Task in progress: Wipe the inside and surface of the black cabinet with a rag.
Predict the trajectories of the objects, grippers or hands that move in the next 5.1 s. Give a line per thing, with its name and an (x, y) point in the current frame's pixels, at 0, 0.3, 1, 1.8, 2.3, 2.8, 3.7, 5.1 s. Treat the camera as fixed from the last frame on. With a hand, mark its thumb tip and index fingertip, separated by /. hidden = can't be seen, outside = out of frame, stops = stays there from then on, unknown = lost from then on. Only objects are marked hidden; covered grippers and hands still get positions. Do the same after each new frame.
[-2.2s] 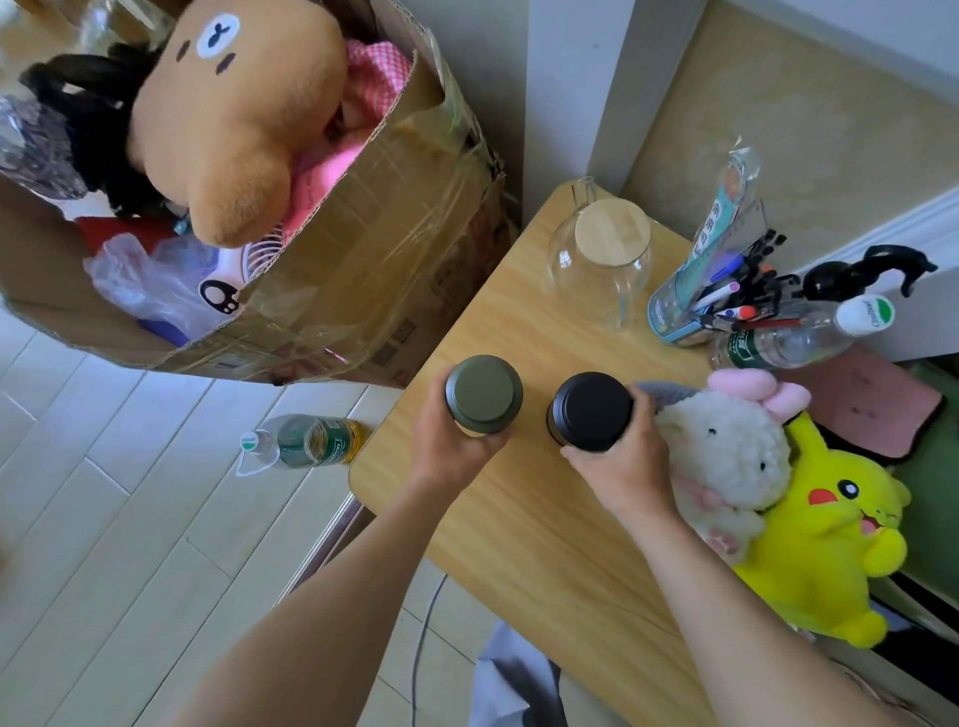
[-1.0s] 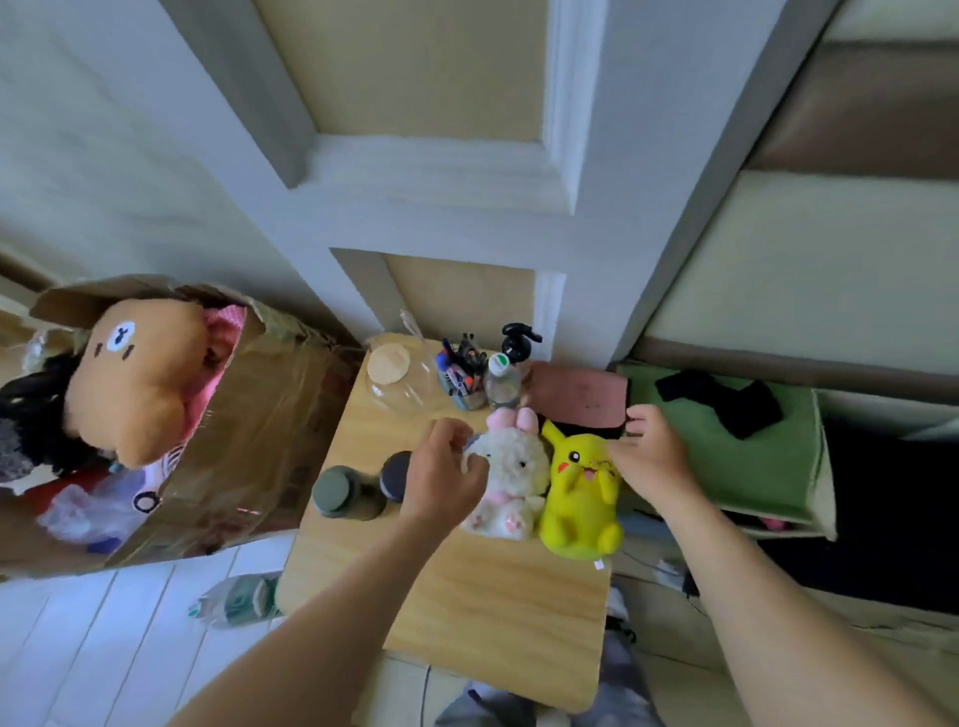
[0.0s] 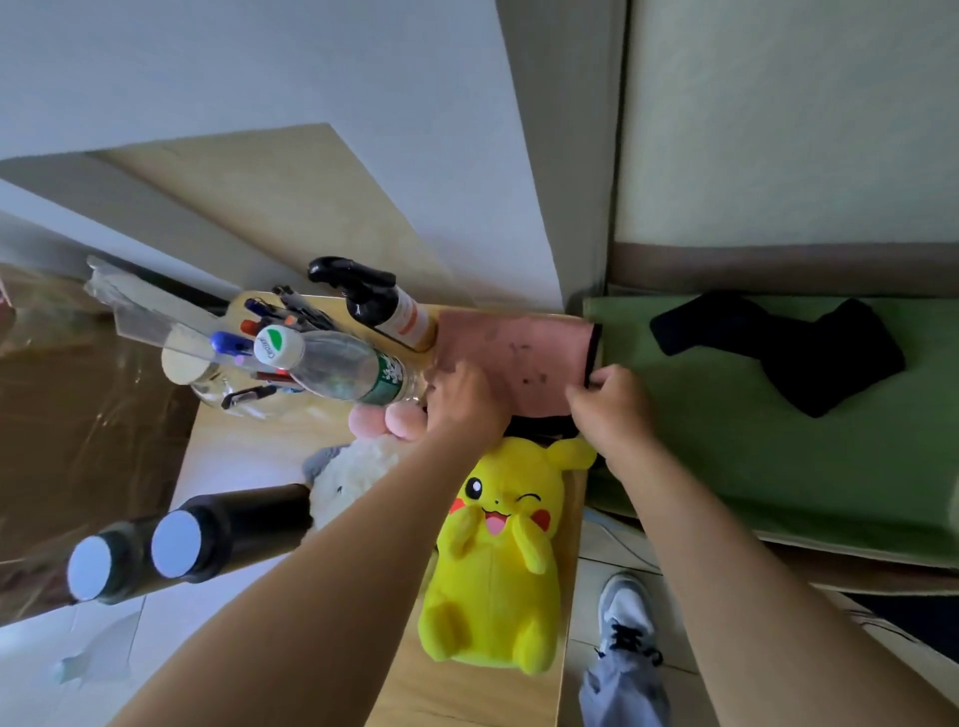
pink rag with black trim: (517, 367) (515, 365) (699, 404) hidden hidden outside (898, 566) hidden
left hand: (488, 402)/(462, 381) (459, 382)/(447, 363) (602, 384)/(595, 359) unknown
right hand: (570, 381)/(578, 385) (549, 391)/(567, 398) (751, 431)/(780, 406) unknown

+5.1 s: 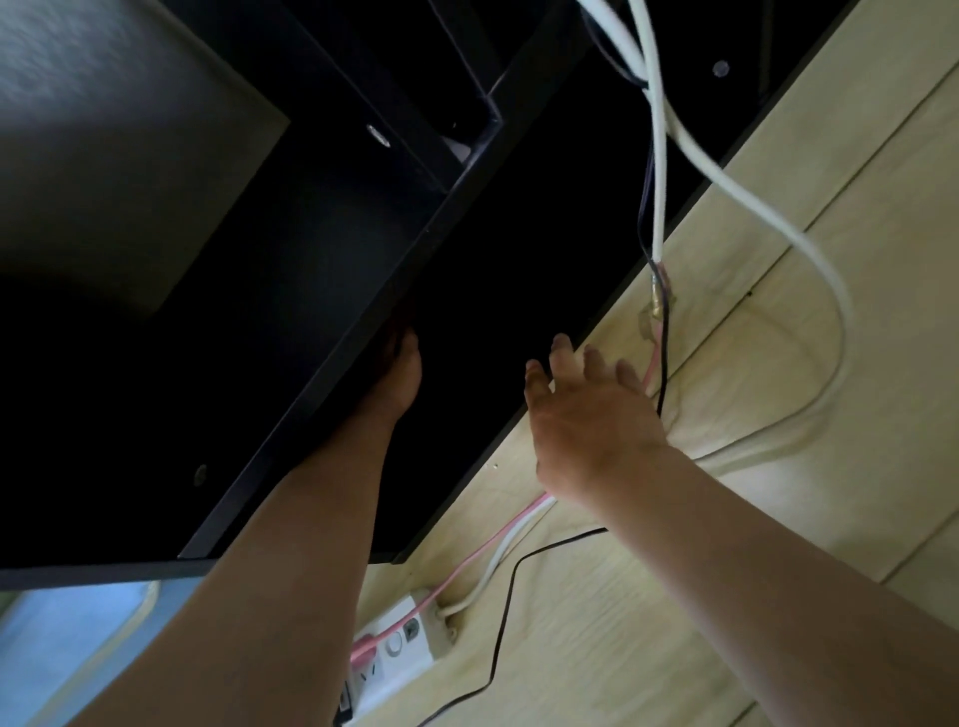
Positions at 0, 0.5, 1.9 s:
left hand: (410, 325)/(401, 326) (501, 367)/(471, 336) (485, 233)/(479, 245)
right hand: (550, 432)/(532, 345) (584, 469)/(544, 399) (724, 338)/(731, 285)

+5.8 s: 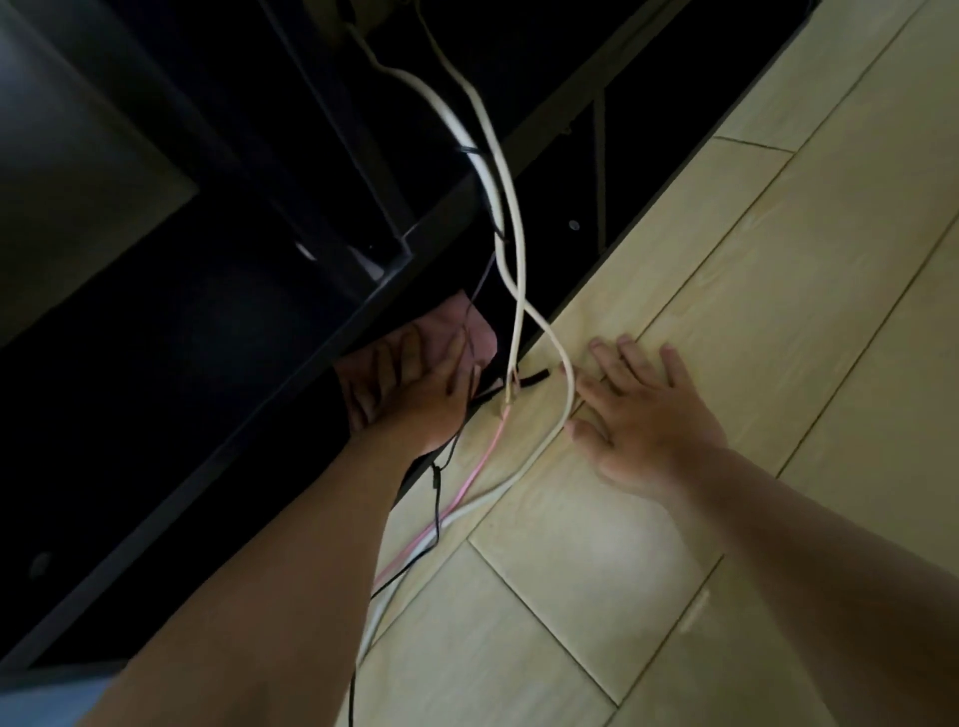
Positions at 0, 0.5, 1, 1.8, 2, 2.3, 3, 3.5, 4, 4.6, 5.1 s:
pink rag with black trim: (420, 360) (364, 448) (530, 370) (935, 163) (958, 116) (886, 161) (719, 123) (615, 176) (617, 179) (572, 157) (568, 158)
left hand: (476, 363)/(460, 326) (379, 481)/(384, 421) (544, 379)/(489, 370) (912, 183)/(910, 115) (861, 153)/(941, 67) (780, 193)/(827, 140) (685, 169)/(718, 99) (648, 229)/(620, 166) (660, 166)/(615, 163) (609, 137)/(573, 139) unknown
right hand: (572, 417)/(570, 364) (765, 444)/(761, 424) outside outside/(940, 137) outside (956, 114)/outside (782, 98)/(761, 80) (675, 147)/(654, 124) (716, 182)/(703, 153) (726, 177)/(734, 143) (727, 180)/(732, 157)

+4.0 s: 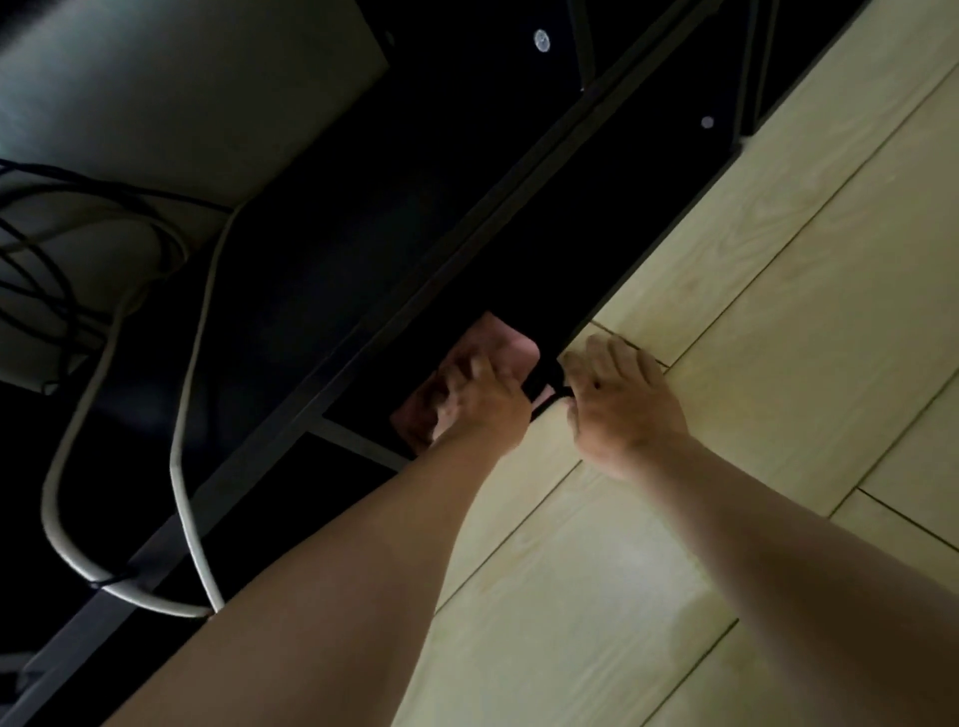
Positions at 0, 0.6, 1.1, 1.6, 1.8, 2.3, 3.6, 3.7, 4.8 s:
pink rag with black trim: (468, 381) (434, 340) (433, 337) (432, 334) (432, 333) (482, 370) (544, 279) (531, 266) hidden
left hand: (509, 372)/(475, 352) (471, 320)/(447, 308) unknown
right hand: (570, 397)/(570, 348) (573, 402)/(601, 343) (577, 402)/(606, 352) (576, 405)/(605, 355) (575, 405)/(602, 354) (626, 372)/(635, 311) (690, 338)/(702, 284) (688, 338)/(703, 282) (683, 355)/(702, 302)

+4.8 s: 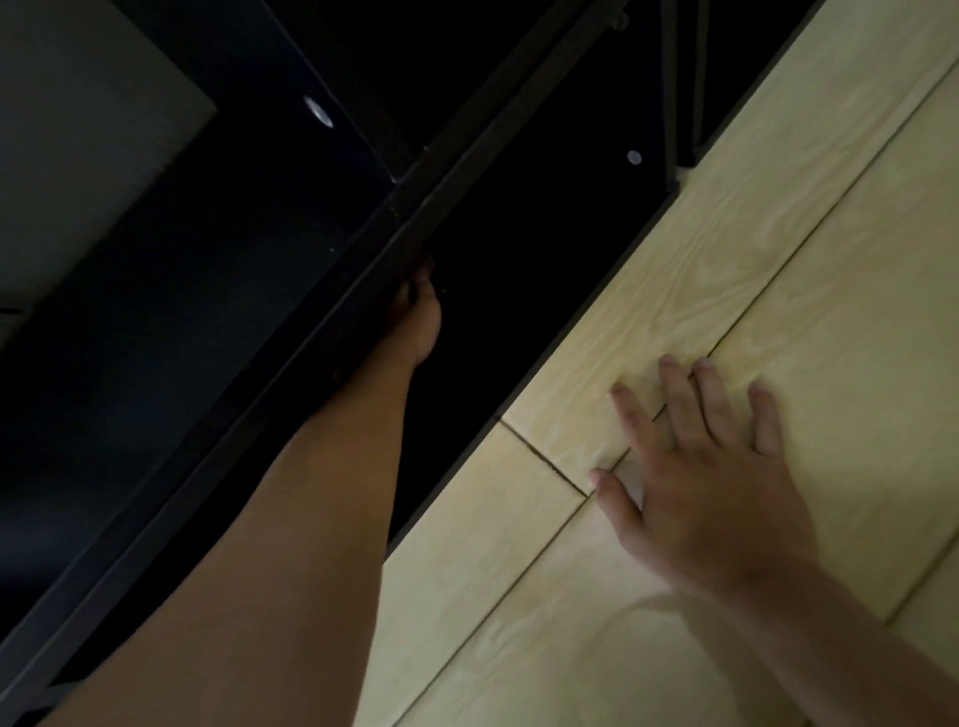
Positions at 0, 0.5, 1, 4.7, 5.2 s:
pink rag with black trim: hidden (447, 376) (448, 378) (519, 266) (436, 244)
left hand: (422, 271)/(409, 276) (524, 354)/(481, 326) (527, 353)/(481, 316) (601, 224)/(557, 211) (492, 227)/(453, 241)
right hand: (605, 479)/(633, 396) (604, 472)/(624, 382) (722, 347)/(737, 280) (785, 264)/(796, 196) (772, 279)/(791, 228)

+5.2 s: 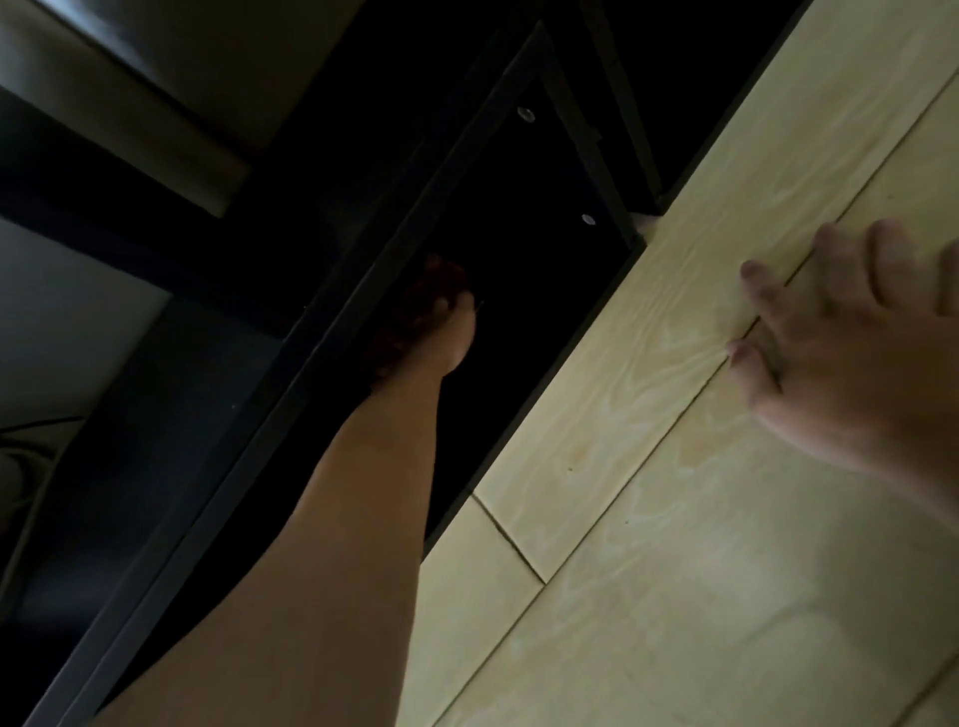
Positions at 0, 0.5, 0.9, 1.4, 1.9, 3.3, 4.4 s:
pink rag with black trim: (420, 312) (413, 346) (408, 378) (421, 436) (425, 431) outside (666, 89)
left hand: (467, 293)/(441, 303) (440, 295)/(429, 312) (465, 334)/(439, 313) (545, 440)/(460, 372) (513, 437)/(459, 371) outside (783, 59)/(669, 92)
right hand: (739, 344)/(771, 276) (742, 343)/(771, 268) (740, 340)/(761, 258) (763, 333)/(767, 248) (724, 292)/(704, 244) outside outside/(740, 23)

